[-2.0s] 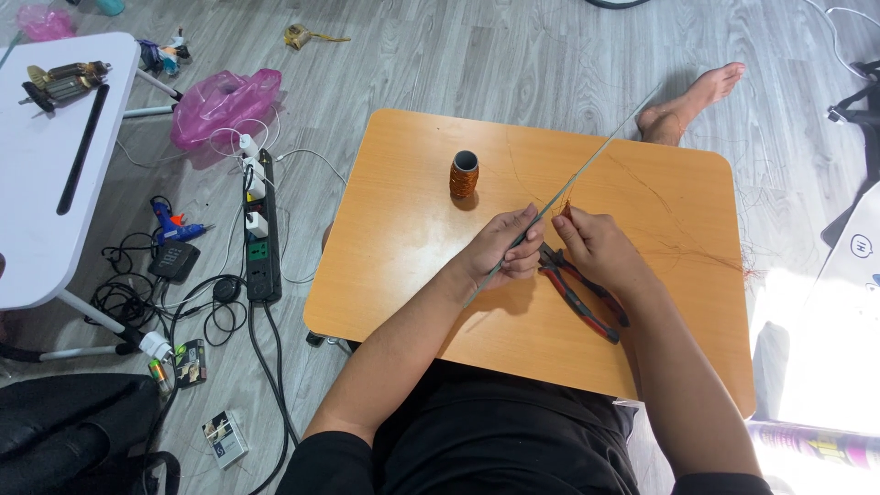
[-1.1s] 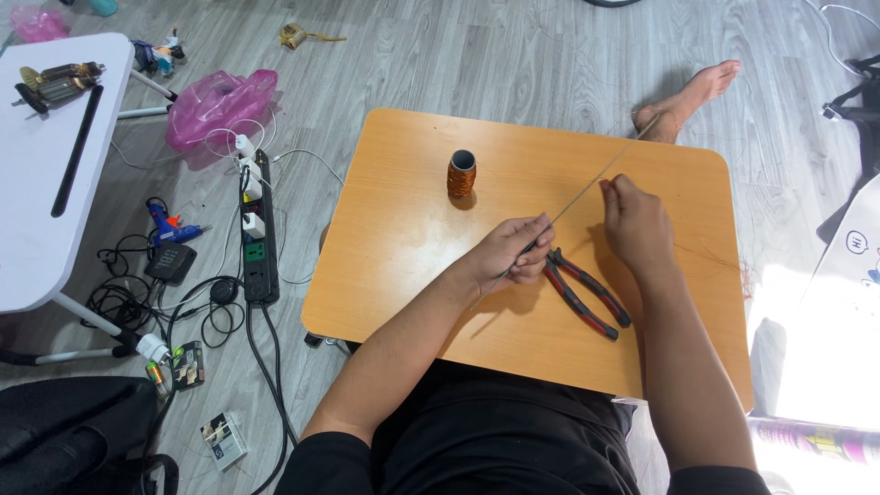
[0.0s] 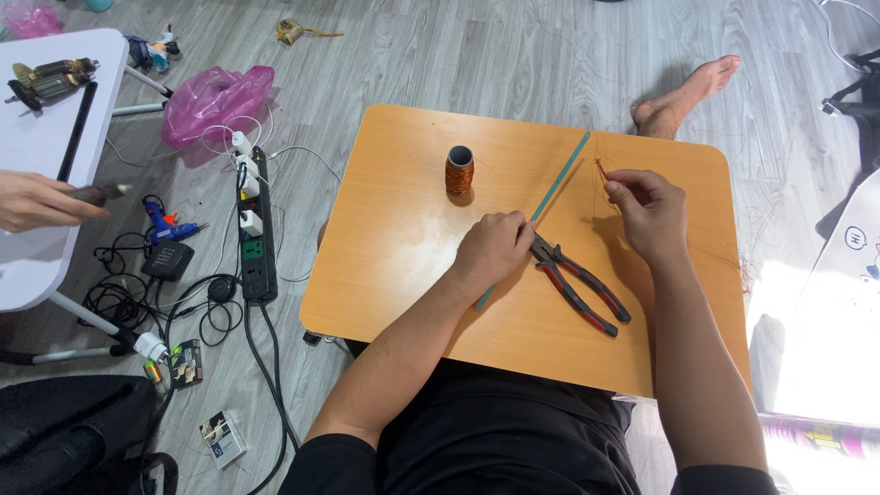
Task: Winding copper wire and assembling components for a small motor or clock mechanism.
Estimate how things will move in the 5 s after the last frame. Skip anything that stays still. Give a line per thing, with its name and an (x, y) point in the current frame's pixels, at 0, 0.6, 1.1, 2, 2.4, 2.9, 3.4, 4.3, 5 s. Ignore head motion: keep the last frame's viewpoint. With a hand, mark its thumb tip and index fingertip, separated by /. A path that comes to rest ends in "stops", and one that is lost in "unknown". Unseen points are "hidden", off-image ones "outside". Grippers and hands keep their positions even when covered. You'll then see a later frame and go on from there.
teal hacksaw blade: (538, 214) (525, 219) (518, 226) (520, 229) (520, 229) (535, 215) (654, 193) (559, 167) (548, 176)
motor armature with metal shaft: (85, 197) (85, 197) (85, 197) (433, 235) (433, 233) (445, 235) (506, 217) (530, 195) (529, 200)
small strand of copper wire: (602, 172) (553, 205) (557, 199) (631, 161) hidden hidden hidden hidden hidden
left hand: (533, 225)/(518, 243) (542, 225)/(534, 218) (511, 241)/(507, 234) (445, 249)/(442, 223) (445, 246)/(440, 225) (459, 236)/(454, 226) (505, 214)/(517, 198) (522, 195)/(509, 194) (535, 204)/(509, 206)
right hand: (609, 184)/(611, 174) (564, 208)/(561, 209) (572, 209)/(565, 202) (601, 203)/(623, 170) (497, 300)/(491, 266) (560, 288)/(541, 269) (741, 247)/(754, 217) (616, 261)/(619, 250) (612, 264)/(611, 254)

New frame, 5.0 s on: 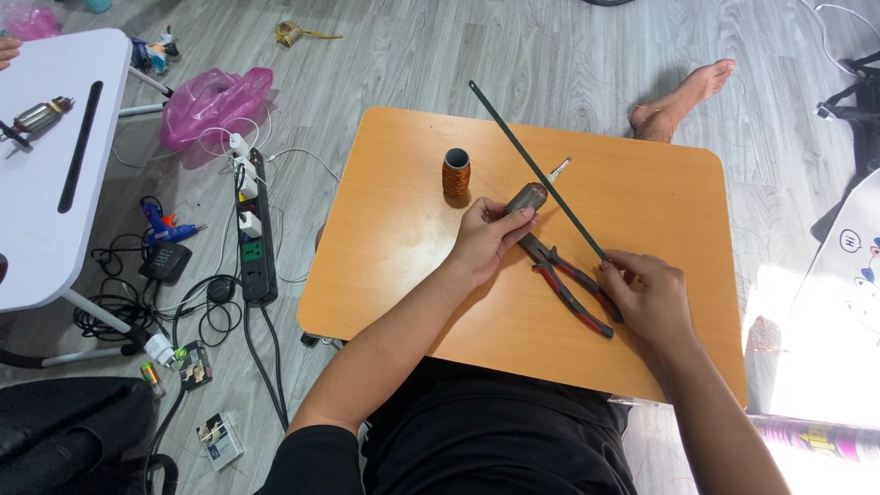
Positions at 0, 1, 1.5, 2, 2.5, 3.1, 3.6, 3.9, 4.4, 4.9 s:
teal hacksaw blade: (545, 179) (561, 160) (587, 144) (575, 152) (549, 174) (554, 178) (557, 187) (551, 188) (557, 184) (571, 175)
motor armature with metal shaft: (525, 202) (522, 201) (521, 208) (527, 209) (529, 205) (540, 214) (539, 212) (530, 204) (537, 207) (556, 227)
left hand: (532, 206)/(506, 208) (517, 196)/(521, 203) (533, 216)/(521, 194) (535, 217)/(517, 189) (531, 212)/(513, 193) (543, 222)/(520, 210) (542, 216)/(531, 195) (531, 207)/(521, 188) (536, 209)/(527, 190) (552, 231)/(545, 209)
right hand: (608, 266)/(607, 256) (617, 254)/(617, 247) (622, 250)/(624, 243) (615, 256)/(617, 248) (598, 265)/(601, 254) (596, 270)/(595, 258) (591, 274)/(595, 269) (589, 273)/(593, 272) (591, 275)/(594, 273) (594, 269)/(598, 267)

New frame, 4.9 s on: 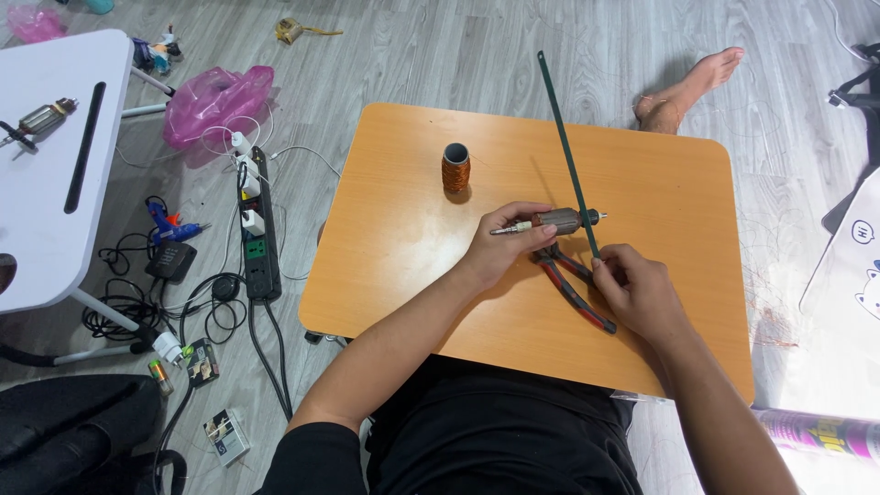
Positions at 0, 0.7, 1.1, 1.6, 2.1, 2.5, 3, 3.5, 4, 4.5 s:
teal hacksaw blade: (571, 168) (598, 143) (598, 175) (588, 205) (572, 199) stops
motor armature with metal shaft: (557, 221) (542, 209) (522, 210) (506, 228) (516, 244) (524, 238) (538, 212) (524, 198) (503, 198) (501, 228)
left hand: (552, 226)/(546, 203) (537, 210)/(526, 189) (509, 189)/(525, 180) (501, 189)/(525, 201) (529, 233)/(534, 217) (525, 225)/(547, 199) (519, 230)/(535, 192) (507, 193)/(517, 176) (480, 172)/(509, 171) (506, 193)/(528, 204)
right hand: (596, 263)/(600, 261) (615, 254)/(620, 253) (619, 252)/(623, 252) (614, 254)/(628, 247) (601, 233)/(606, 221) (578, 200)/(567, 210) (598, 189)/(585, 200) (580, 205)/(576, 208) (553, 237)/(557, 229) (560, 217)/(560, 224)

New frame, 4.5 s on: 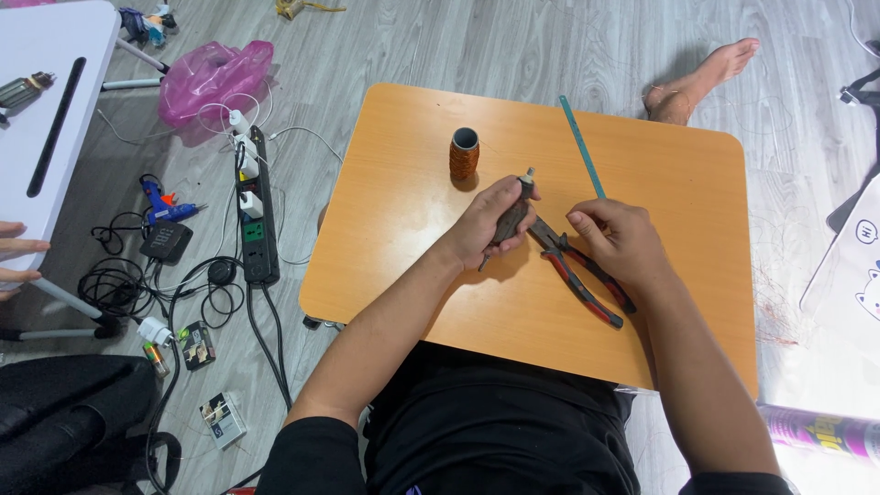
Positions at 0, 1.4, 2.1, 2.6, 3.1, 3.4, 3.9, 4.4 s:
motor armature with metal shaft: (510, 219) (544, 228) (536, 221) (542, 232) stops
left hand: (516, 183)/(538, 194) (559, 261)/(567, 213) (553, 257)/(563, 208) (557, 264)/(575, 211) (557, 266)/(573, 211) (557, 257)/(571, 213) (557, 257)/(569, 216) (558, 261)/(571, 209)

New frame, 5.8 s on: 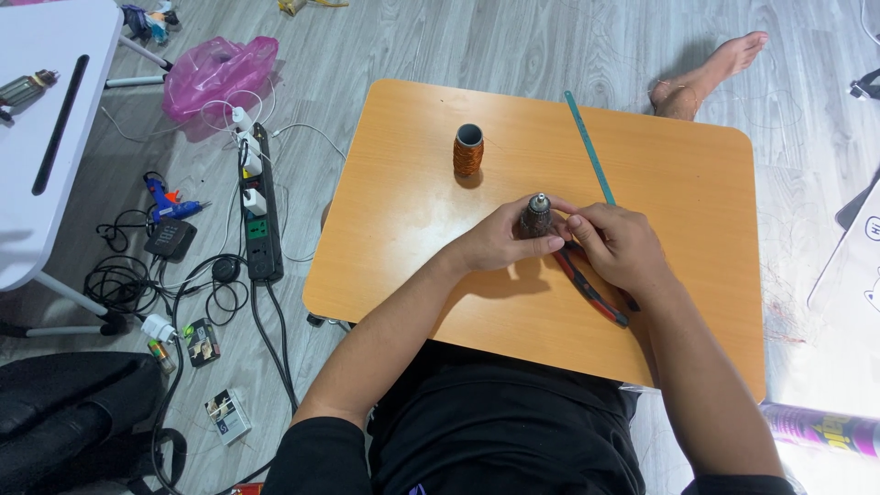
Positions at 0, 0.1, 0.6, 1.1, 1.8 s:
left hand: (560, 243)/(575, 204) (562, 245)/(575, 202) (565, 255)/(578, 208) (567, 263)/(577, 205) (562, 246)/(561, 221)

